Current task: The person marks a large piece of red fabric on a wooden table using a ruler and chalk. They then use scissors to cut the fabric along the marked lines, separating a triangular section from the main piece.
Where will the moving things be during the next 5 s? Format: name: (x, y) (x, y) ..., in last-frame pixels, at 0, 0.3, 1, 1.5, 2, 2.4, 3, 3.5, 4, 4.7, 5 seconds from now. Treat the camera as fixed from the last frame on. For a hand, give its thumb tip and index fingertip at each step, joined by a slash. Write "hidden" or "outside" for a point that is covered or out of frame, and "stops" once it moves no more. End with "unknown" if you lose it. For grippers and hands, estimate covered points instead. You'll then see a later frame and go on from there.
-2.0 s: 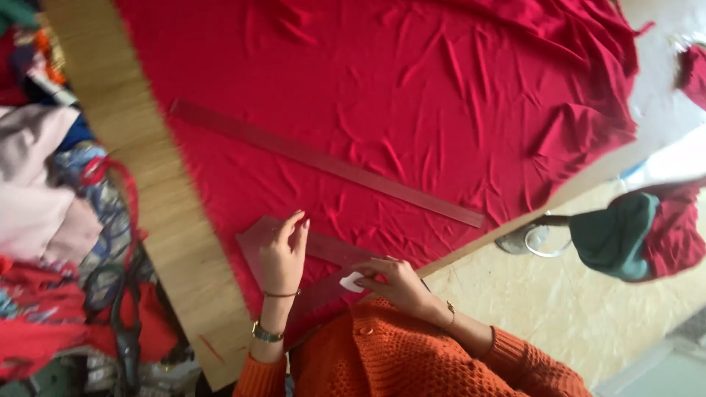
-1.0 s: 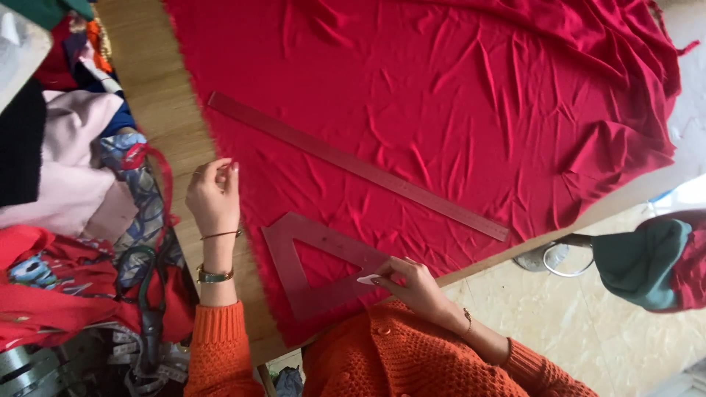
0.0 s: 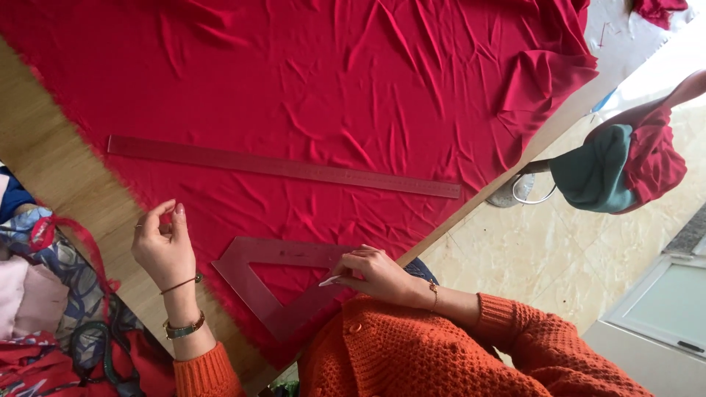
long clear ruler: (285, 169) (285, 169) (285, 169) (285, 169) (285, 169) (285, 169) (291, 170) (296, 165) stops
white tailor's chalk: (330, 281) (330, 283) (330, 285) (331, 287) (329, 286) (327, 284) (469, 189) (486, 192) stops
left hand: (182, 209)/(174, 204) (182, 212)/(173, 207) (194, 219)/(186, 214) (195, 220)/(187, 216) (188, 220)/(179, 216) (154, 203)/(147, 201) (106, 161)/(98, 150) (118, 158)/(107, 145) (116, 158)/(107, 145) (117, 154)/(109, 145) (107, 156)/(105, 146)
right hand: (333, 281)/(336, 278) (333, 283)/(336, 280) (334, 286)/(336, 281) (333, 287)/(334, 283) (333, 288)/(336, 284) (335, 284)/(336, 279) (465, 199)/(465, 190) (494, 190)/(482, 195) (492, 194)/(479, 189) (493, 190)/(488, 190) (491, 191)/(481, 190)

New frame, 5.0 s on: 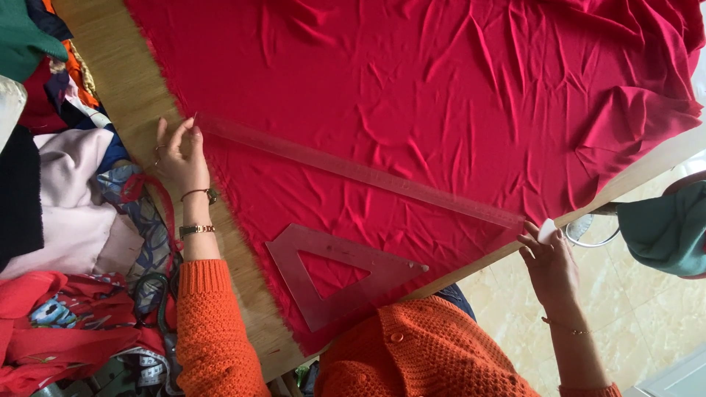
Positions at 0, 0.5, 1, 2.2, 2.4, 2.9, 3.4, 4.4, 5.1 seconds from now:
left hand: (195, 130)/(194, 121) (197, 127)/(192, 121) (201, 129)/(195, 123) (204, 128)/(196, 122) (207, 129)/(193, 121) (208, 129)/(198, 124) (206, 129)/(198, 124) (219, 129)/(203, 127) (218, 129)/(202, 127)

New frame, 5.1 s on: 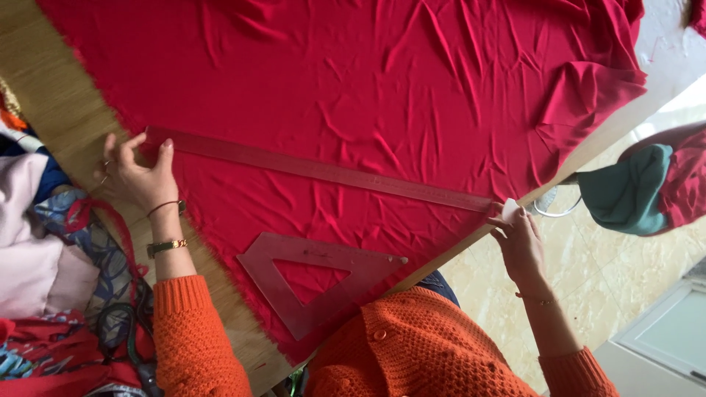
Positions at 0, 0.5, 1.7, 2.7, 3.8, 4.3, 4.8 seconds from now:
long clear ruler: (321, 172) (326, 171) (327, 172) (324, 173) (323, 176) (341, 156) (346, 121)
white tailor's chalk: (510, 210) (326, 198) hidden (242, 191) (402, 205) (435, 195) (437, 191)
left hand: (167, 141)/(148, 140) (177, 139)/(171, 141) (177, 128)/(171, 120) (249, 150)/(227, 142) (276, 168)/(262, 155) (310, 191)/(277, 151) (324, 204)/(285, 163)
right hand: (518, 213)/(516, 209) (335, 196)/(333, 191) (157, 155)/(153, 164) (255, 195)/(256, 193) (404, 205)/(413, 201) (443, 195)/(445, 194) (442, 186)/(443, 188)

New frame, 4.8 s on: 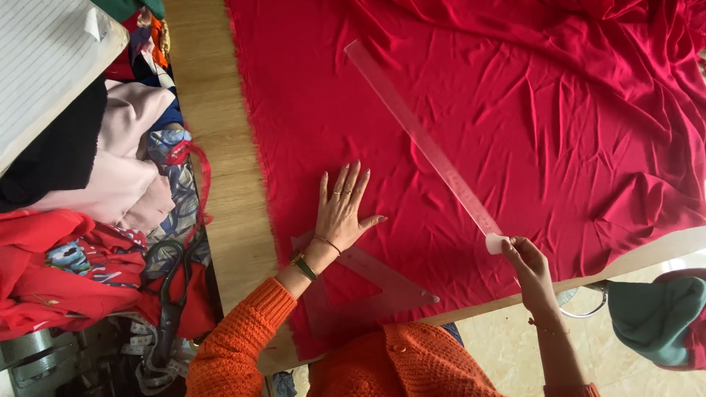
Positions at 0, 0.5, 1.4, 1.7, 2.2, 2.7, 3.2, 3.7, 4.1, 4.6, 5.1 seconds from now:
long clear ruler: (432, 153) (406, 175) (402, 192) (400, 194) (400, 195) (399, 196) (399, 193) (396, 189) (399, 189) stops
white tailor's chalk: (496, 244) (476, 240) (461, 239) (458, 237) (457, 235) (464, 237) (543, 275) (556, 284) (553, 282) (554, 274) (553, 275)
left hand: (386, 219)/(368, 170) (380, 209)/(356, 164) (347, 178)/(313, 148) (317, 153)/(285, 123) (313, 148)/(284, 125) (310, 147)/(286, 123) (307, 143)/(289, 121) (308, 139)/(292, 123) (307, 139)/(292, 124) (304, 139)/(291, 123) (305, 143)/(288, 119)
right hand: (504, 241)/(503, 243) (486, 239)/(484, 241) (467, 237)/(472, 239) (464, 236)/(468, 238) (462, 236)/(465, 237) (470, 237)/(478, 235) (554, 276)/(547, 279) (563, 296)/(553, 285) (565, 287)/(557, 288) (563, 280)/(560, 283) (563, 280)/(559, 280)

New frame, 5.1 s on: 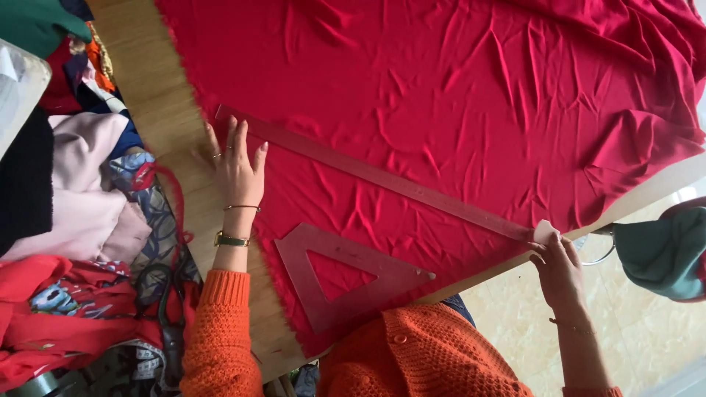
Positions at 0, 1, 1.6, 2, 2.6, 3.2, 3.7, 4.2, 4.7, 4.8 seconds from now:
white tailor's chalk: (544, 233) (542, 232) (539, 231) (508, 221) (420, 191) (288, 158) (302, 165) (337, 184) (375, 194) (407, 206)
left hand: (267, 144)/(245, 123) (266, 143)/(246, 122) (264, 142)/(247, 122) (261, 144)/(243, 124) (275, 136)/(262, 131) (300, 150)/(270, 118) (301, 145)/(269, 125) (357, 165)/(338, 143) (365, 171)/(333, 142) (363, 171)/(335, 143)
right hand: (554, 236)/(551, 237) (552, 236)/(547, 237) (550, 235)/(546, 237) (518, 222)/(519, 223) (430, 191)/(431, 186) (299, 169)/(296, 164) (309, 175)/(307, 173) (339, 194)/(341, 193) (381, 205)/(375, 201) (414, 216)/(409, 215)

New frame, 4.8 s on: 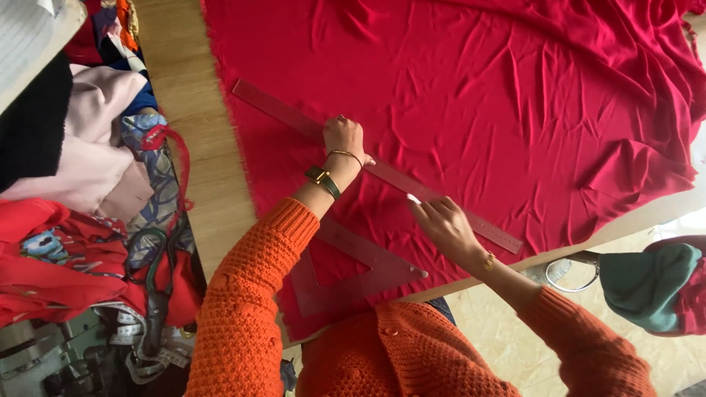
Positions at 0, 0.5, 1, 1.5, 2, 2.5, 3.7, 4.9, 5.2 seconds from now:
long clear ruler: (377, 168) (377, 169) (372, 166) (371, 168) (371, 168) (369, 168) (382, 167) (387, 196) (382, 194)
white tailor's chalk: (414, 200) (415, 206) (480, 240) (500, 247) (520, 255) (531, 258) (505, 239) (507, 281) (507, 277)
left hand: (371, 164)/(347, 133) (416, 190)/(397, 164) (416, 192)/(402, 166) (465, 219)/(453, 199) (481, 231)/(473, 210) (491, 240)/(479, 215) (441, 213)/(438, 191) (342, 187)/(307, 165) (325, 169)/(286, 144)
right hand: (419, 210)/(414, 209) (413, 213)/(411, 211) (482, 249)/(477, 243) (467, 236)/(466, 237) (524, 264)/(519, 263) (535, 267)/(528, 260) (511, 243)/(516, 240) (514, 281)/(509, 282) (515, 277)/(514, 284)

